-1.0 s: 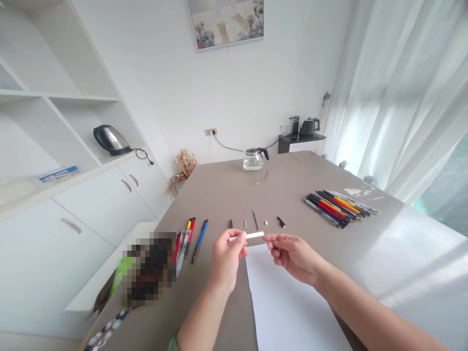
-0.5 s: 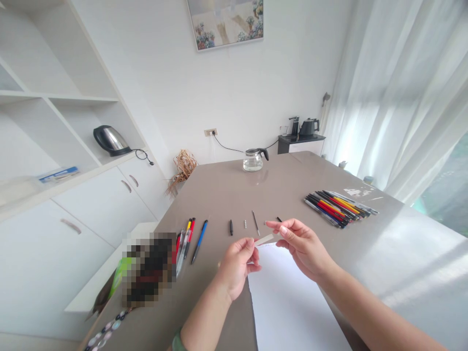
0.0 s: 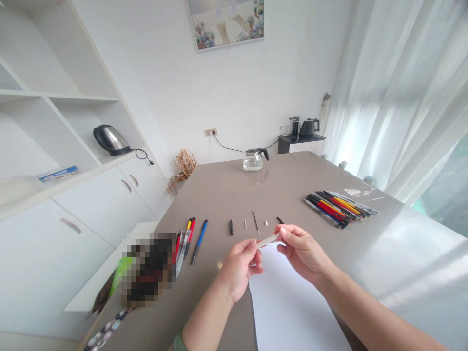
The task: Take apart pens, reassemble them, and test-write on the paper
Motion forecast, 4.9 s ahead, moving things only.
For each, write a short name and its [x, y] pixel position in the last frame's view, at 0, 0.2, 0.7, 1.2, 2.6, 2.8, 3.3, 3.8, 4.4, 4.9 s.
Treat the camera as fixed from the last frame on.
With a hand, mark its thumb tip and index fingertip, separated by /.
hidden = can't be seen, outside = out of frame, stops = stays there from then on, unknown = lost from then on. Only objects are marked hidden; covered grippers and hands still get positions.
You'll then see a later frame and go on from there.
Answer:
white pen barrel: [266, 241] [265, 242] [266, 245] [268, 247] [262, 241] [275, 226] [262, 245] [266, 247] [266, 248] [257, 247]
left hand: [255, 241]/[259, 252] [258, 244]/[264, 255] [266, 249]/[273, 255] [268, 251]/[272, 255] [258, 244]/[260, 238] [247, 237]/[255, 232] [261, 247]/[266, 254] [265, 248]/[268, 254] [266, 249]/[270, 254] [259, 244]/[262, 245]
right hand: [282, 232]/[280, 230] [279, 236]/[276, 232] [287, 226]/[278, 225] [281, 238]/[277, 241] [280, 233]/[276, 238] [284, 230]/[284, 232] [277, 238]/[270, 240] [281, 232]/[280, 233] [275, 241]/[274, 243] [281, 231]/[275, 235]

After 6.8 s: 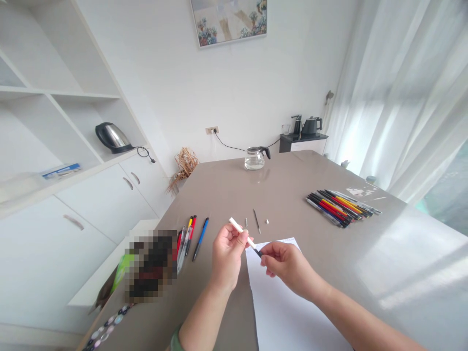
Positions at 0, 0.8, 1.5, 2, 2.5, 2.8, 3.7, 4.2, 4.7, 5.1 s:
white pen barrel: [242, 233] [244, 234] [246, 236] [250, 238] [248, 236] [249, 236] [259, 240] [261, 242] [258, 237] [240, 230]
black pen clicker with clip: [258, 253] [257, 251] [258, 251] [261, 256] [250, 253] hidden hidden hidden hidden [242, 249]
small white pen plunger: [267, 221] [267, 221] [267, 221] [267, 221] [267, 221] [266, 223] [266, 229] [266, 234] hidden hidden
left hand: [246, 232]/[243, 231] [250, 234]/[246, 233] [252, 235]/[248, 235] [256, 238]/[253, 238] [251, 235]/[253, 233] [252, 239]/[254, 236] [261, 245]/[263, 244] [262, 247]/[264, 246] [259, 242]/[261, 241] [243, 231]/[245, 230]
right hand: [268, 260]/[262, 264] [264, 258]/[260, 260] [264, 255]/[259, 257] [261, 257]/[262, 248] [274, 237]/[271, 239] [270, 219]/[272, 223] [274, 227]/[271, 226] [271, 237]/[271, 236] [276, 225]/[273, 226] [260, 223]/[262, 224]

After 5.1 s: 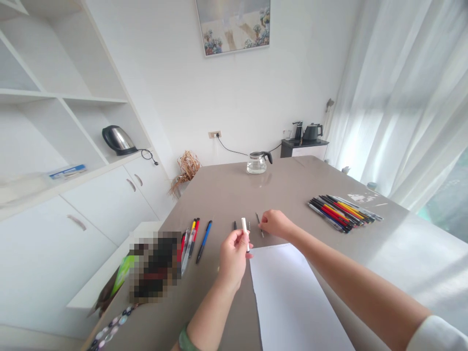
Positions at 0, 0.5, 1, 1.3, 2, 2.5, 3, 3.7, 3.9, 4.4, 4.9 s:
white pen barrel: [245, 233] [252, 234] [268, 241] [267, 242] [266, 239] [264, 236] [236, 227] [243, 228] [250, 230] [265, 236] [265, 237]
black pen clicker with clip: [248, 252] [253, 250] [258, 248] [258, 248] hidden hidden hidden hidden hidden hidden hidden
thin ink refill: [260, 224] [265, 205] [286, 215] [281, 220] [275, 221] [274, 219] [234, 203] [244, 206] [253, 208] [272, 217] [272, 218]
small metal pen spring: [249, 225] [249, 225] [249, 225] [249, 225] [249, 225] [249, 225] [249, 225] [261, 217] [265, 213] [281, 202] [280, 203]
left hand: [248, 234]/[250, 233] [254, 238]/[256, 238] [267, 247]/[269, 248] [268, 247]/[268, 246] [268, 246]/[268, 246] [263, 242]/[264, 245] [237, 229]/[243, 230] [243, 233]/[249, 233] [250, 235]/[255, 237] [264, 241]/[268, 245] [265, 242]/[269, 246]
right hand: [263, 227]/[265, 227] [270, 217]/[268, 216] [286, 220]/[282, 226] [282, 226]/[276, 231] [277, 221]/[276, 230] [273, 223]/[271, 230] [255, 224]/[258, 226] [260, 222]/[260, 224] [274, 202]/[269, 203] [289, 197]/[285, 199] [287, 199]/[282, 201]

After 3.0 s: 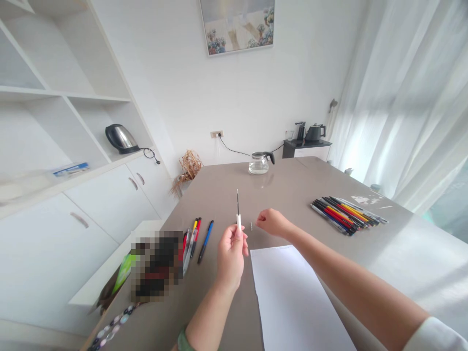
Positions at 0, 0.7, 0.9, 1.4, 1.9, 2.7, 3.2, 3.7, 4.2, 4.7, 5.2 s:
white pen barrel: [239, 227] [246, 229] [253, 231] [268, 238] [269, 238] [268, 238] [266, 236] [241, 226] [222, 223] [243, 226] [262, 234]
thin ink refill: [238, 204] [248, 207] [257, 209] [276, 218] [276, 219] [277, 220] [270, 217] [239, 206] [217, 203] [244, 206] [271, 216]
small metal pen spring: [251, 226] [264, 217] [269, 214] [285, 203] [284, 205] [284, 206] [274, 208] [239, 198] [216, 196] [245, 199] [274, 209]
black pen grip tip: [238, 228] [238, 228] [238, 228] [238, 228] [238, 228] [238, 228] [238, 228] [237, 226] [236, 224] [287, 191] [303, 192]
left hand: [241, 230]/[246, 230] [247, 233]/[252, 234] [253, 236]/[258, 238] [268, 242]/[272, 246] [269, 243]/[272, 247] [269, 243]/[272, 248] [265, 242]/[268, 247] [244, 232]/[248, 231] [224, 225]/[229, 224] [244, 233]/[250, 233] [262, 241]/[265, 243]
right hand: [258, 224]/[261, 227] [262, 223]/[262, 225] [277, 203]/[272, 204] [294, 198]/[290, 200] [292, 200]/[286, 203] [289, 202]/[285, 205] [274, 214]/[271, 222] [265, 221]/[261, 223] [235, 231]/[240, 231] [288, 194]/[288, 197] [303, 198]/[300, 196]

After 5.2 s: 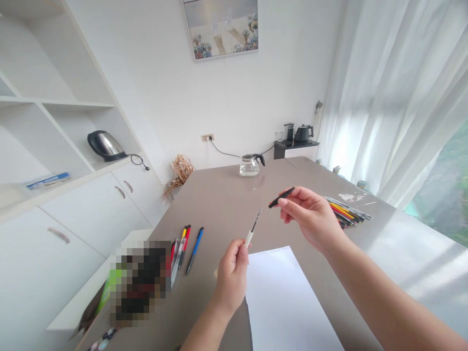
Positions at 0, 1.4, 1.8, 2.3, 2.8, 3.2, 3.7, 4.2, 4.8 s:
black pen grip tip: [282, 197] [262, 221] [262, 225] [261, 226] [260, 227] stops
right hand: [283, 203]/[281, 200] [265, 223]/[259, 216] [269, 213]/[261, 219] [265, 217]/[261, 223] [265, 218]/[262, 225] stops

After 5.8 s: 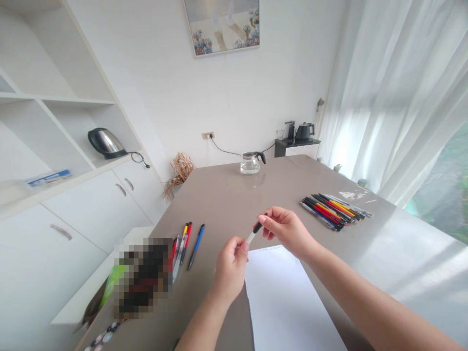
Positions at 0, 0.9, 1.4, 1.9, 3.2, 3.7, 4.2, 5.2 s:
white pen barrel: [249, 240] [249, 240] [249, 240] [249, 240] [249, 240] [253, 240] [255, 239] [229, 236]
black pen grip tip: [259, 225] [260, 225] [259, 226] [259, 226] [260, 227] [262, 224] [263, 222] [202, 237]
left hand: [248, 243]/[249, 251] [247, 244]/[252, 250] [251, 246]/[249, 247] [250, 244]/[249, 249] [250, 246]/[251, 250] [250, 246]/[255, 257] [255, 248]/[261, 251] [231, 236]/[232, 232]
right hand: [262, 218]/[261, 225] [263, 216]/[263, 224] [262, 218]/[262, 225] [262, 218]/[262, 226] [262, 217]/[265, 226] [264, 214]/[268, 224] [265, 213]/[267, 222] [250, 239]/[249, 239]

